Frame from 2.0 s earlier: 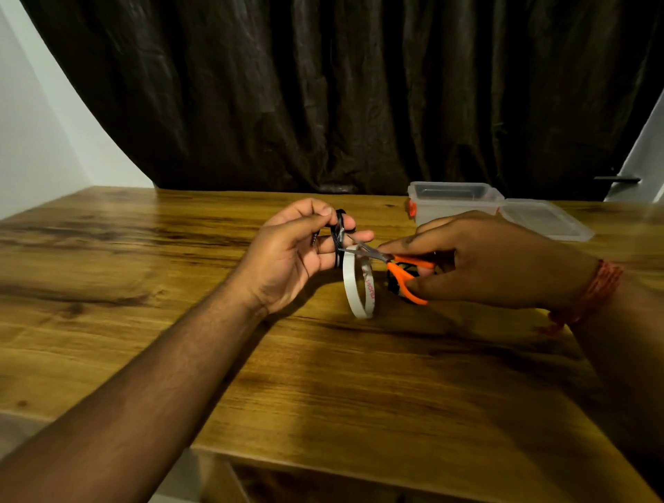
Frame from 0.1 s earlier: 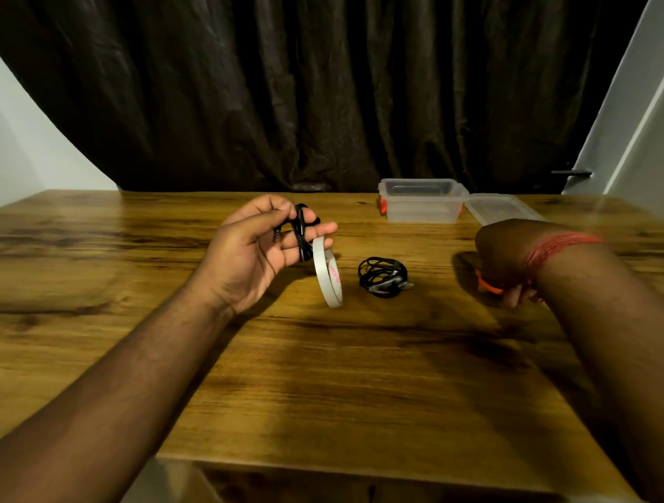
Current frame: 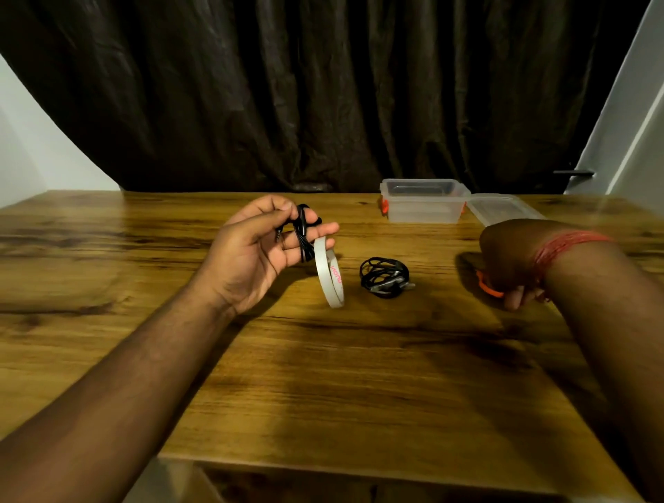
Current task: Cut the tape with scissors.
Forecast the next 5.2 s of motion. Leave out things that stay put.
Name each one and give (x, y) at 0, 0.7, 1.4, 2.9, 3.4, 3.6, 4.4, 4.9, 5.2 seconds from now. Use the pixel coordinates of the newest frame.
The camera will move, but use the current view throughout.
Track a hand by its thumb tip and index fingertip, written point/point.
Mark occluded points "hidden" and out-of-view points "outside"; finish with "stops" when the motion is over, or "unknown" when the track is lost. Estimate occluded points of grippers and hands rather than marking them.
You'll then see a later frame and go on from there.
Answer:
black coiled earphone cable: (302, 232) (304, 227) (299, 231) (301, 235) (298, 233) (299, 232) (325, 261) stops
black coiled cable with silver plugs: (385, 277) (405, 270) (422, 264) (377, 279) stops
roll of clear tape: (329, 273) (325, 256) (430, 237) (432, 272) (434, 280) stops
left hand: (290, 213)/(301, 217) (291, 208)/(303, 213) (286, 210)/(298, 215) (289, 214)/(302, 218) (287, 213)/(299, 217) (288, 211)/(301, 217) (330, 238)/(337, 246) (342, 238)/(346, 255) (335, 238)/(339, 253)
right hand: (500, 285)/(507, 279) (310, 281)/(324, 283) (421, 252)/(436, 248) (430, 299)/(451, 285) (483, 296)/(481, 273) unknown

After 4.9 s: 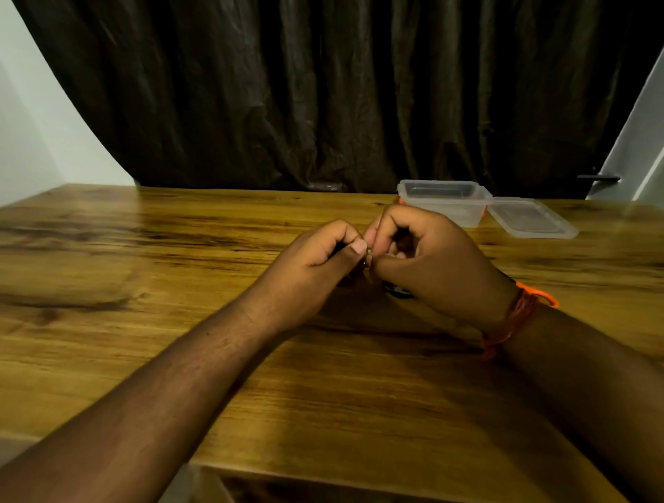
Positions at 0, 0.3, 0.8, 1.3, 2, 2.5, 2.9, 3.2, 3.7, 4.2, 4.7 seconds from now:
black coiled earphone cable: (353, 268) (351, 263) (354, 259) (356, 265) (359, 266) (362, 266) (362, 264) (360, 263) (354, 265) (350, 249) (365, 242)
left hand: (367, 240)/(370, 257) (360, 240)/(363, 255) (357, 237)/(358, 252) (346, 233)/(361, 243) (344, 244)/(355, 242) (349, 250)/(351, 236) (346, 247)/(351, 231) (345, 249)/(350, 229) (344, 236)/(351, 234) (335, 228)/(342, 216) (347, 224)/(357, 213)
right hand: (370, 259)/(376, 254) (367, 263)/(360, 238) (374, 256)/(383, 249) (401, 216)/(414, 212) (387, 227)/(379, 221) (380, 232)/(373, 224) (372, 241)/(365, 233) (371, 244)/(361, 237) (361, 260)/(351, 241) (343, 276)/(343, 212) (368, 246)/(364, 224)

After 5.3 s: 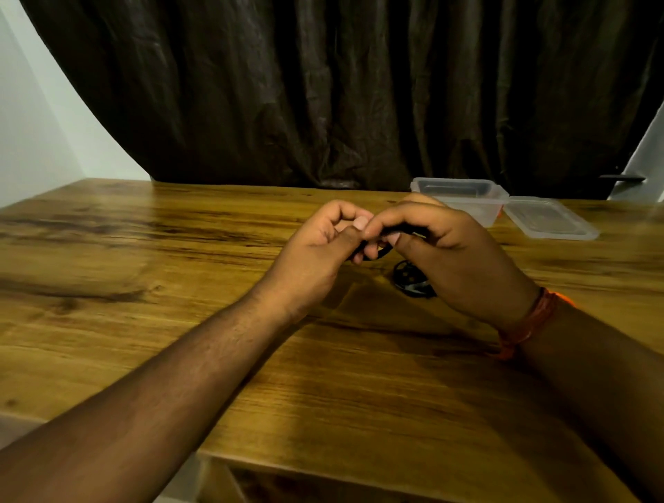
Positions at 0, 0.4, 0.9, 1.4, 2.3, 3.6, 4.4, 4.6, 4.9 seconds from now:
black coiled earphone cable: (380, 242) (381, 246) (374, 251) (376, 254) (379, 268) (344, 273) stops
left hand: (365, 220)/(376, 222) (369, 227)/(378, 235) (373, 226)/(382, 235) (374, 229)/(378, 238) (387, 262)/(384, 260) (349, 246)/(352, 255) (376, 264)/(359, 215) (388, 290)/(359, 219) (392, 337)/(346, 244)
right hand: (390, 236)/(365, 231) (385, 244)/(372, 242) (375, 249)/(381, 226) (377, 238)/(379, 238) (392, 253)/(388, 231) (433, 220)/(423, 202) (491, 220)/(494, 193) (491, 260)/(508, 217) (474, 313)/(520, 241)

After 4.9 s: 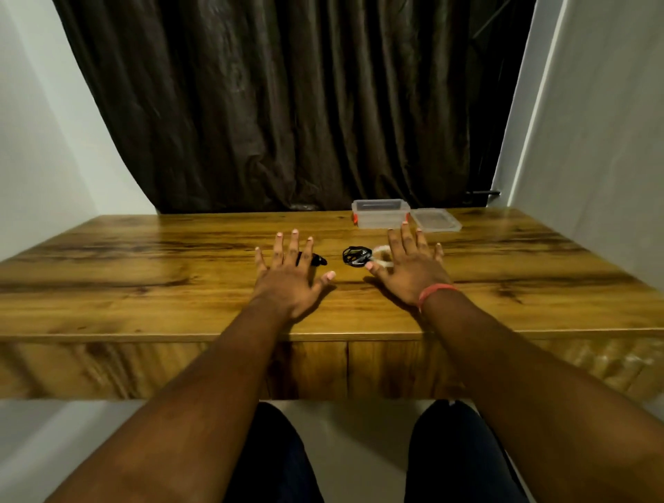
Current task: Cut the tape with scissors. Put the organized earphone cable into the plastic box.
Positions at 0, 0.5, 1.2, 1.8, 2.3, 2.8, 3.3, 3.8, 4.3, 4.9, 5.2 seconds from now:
black coiled earphone cable: (312, 259) (312, 259) (312, 259) (304, 239) (309, 188) (373, 171) (354, 160) (345, 108) stops
black coiled cable with silver plugs: (357, 256) (357, 256) (357, 256) (357, 256) (357, 256) (357, 256) (357, 256) (357, 256) (347, 252) (356, 195) (355, 195)
roll of clear tape: (385, 256) (385, 256) (385, 256) (385, 256) (385, 256) (385, 256) (385, 256) (385, 256) (373, 239) (359, 217) (360, 233)
clear plastic box with orange latches: (381, 214) (381, 214) (381, 214) (381, 214) (381, 214) (381, 214) (368, 201) (358, 161) stops
left hand: (333, 270)/(310, 234) (322, 262)/(296, 230) (298, 251)/(276, 247) (308, 248)/(299, 252) (309, 210)/(307, 214) (361, 202)/(362, 205) (346, 208)/(340, 210) (332, 227)/(331, 228) (345, 236)/(341, 249) (351, 191)/(353, 195) (349, 194)/(353, 194)
right hand: (370, 260)/(393, 228) (329, 271)/(352, 225) (319, 235)/(334, 228) (314, 245)/(313, 245) (316, 212)/(315, 214) (379, 204)/(384, 204) (355, 212)/(358, 219) (356, 202)/(359, 205) (351, 240)/(348, 242) (359, 182)/(356, 192) (364, 209)/(359, 214)

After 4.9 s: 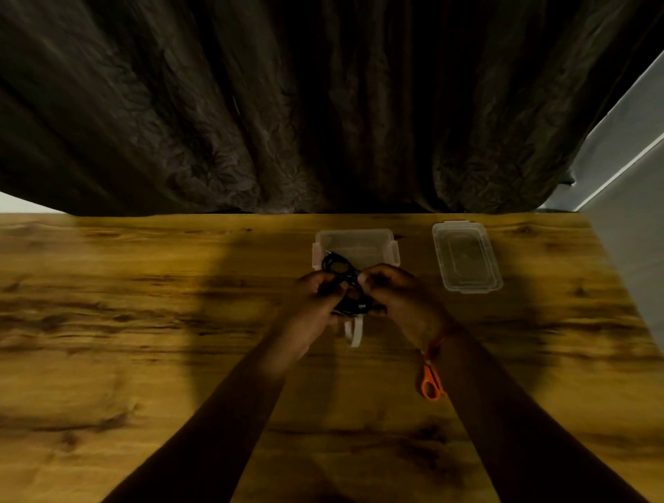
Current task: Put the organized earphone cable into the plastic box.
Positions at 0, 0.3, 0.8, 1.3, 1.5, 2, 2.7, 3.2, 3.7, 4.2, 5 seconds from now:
black coiled cable with silver plugs: (353, 297) (352, 291) (355, 289) (362, 249) (361, 253) (368, 256) (353, 260) stops
roll of clear tape: (355, 330) (355, 359) (361, 366) stops
clear plastic box with orange latches: (356, 253) (356, 253) (356, 253) (356, 253) (356, 253) (356, 253) (342, 259) stops
clear plastic lid: (467, 256) (467, 256) (467, 256) (467, 256) (467, 256) (467, 256) (467, 256) (467, 258) (400, 231) (342, 250) (342, 256)
left hand: (344, 284)/(348, 283) (342, 281)/(349, 278) (350, 279)/(353, 272) (354, 243)/(348, 241) (350, 249)/(356, 252) (354, 248)/(354, 246) (300, 265)/(301, 252) (283, 281)/(276, 265) (293, 251)/(286, 236) (302, 234)/(302, 242) (313, 241)/(310, 240)
right hand: (359, 278)/(353, 279) (364, 328)/(355, 327) (379, 289)/(375, 287) (376, 240)/(374, 217) (372, 246)/(370, 228) (382, 256)/(380, 243) (372, 261)/(376, 257) (462, 308)/(467, 290) (429, 238)/(424, 231) (384, 235)/(382, 235) (379, 252)/(381, 247)

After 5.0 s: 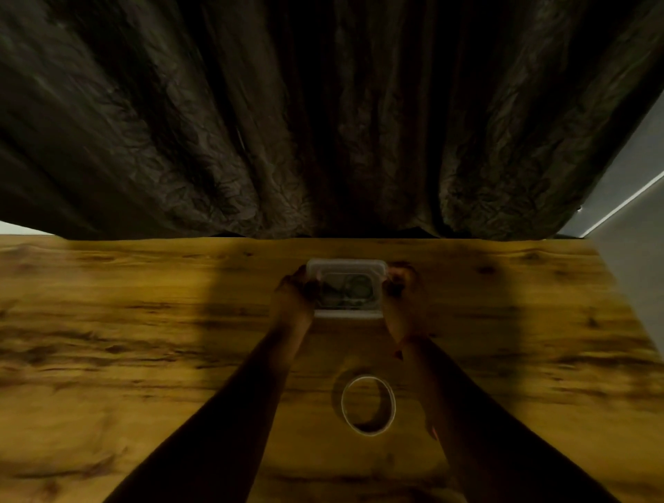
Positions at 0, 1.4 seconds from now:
roll of clear tape: (368, 404) (423, 313)
left hand: (318, 270)/(313, 268) (443, 356)/(436, 321)
right hand: (385, 281)/(387, 276) (462, 345)/(463, 321)

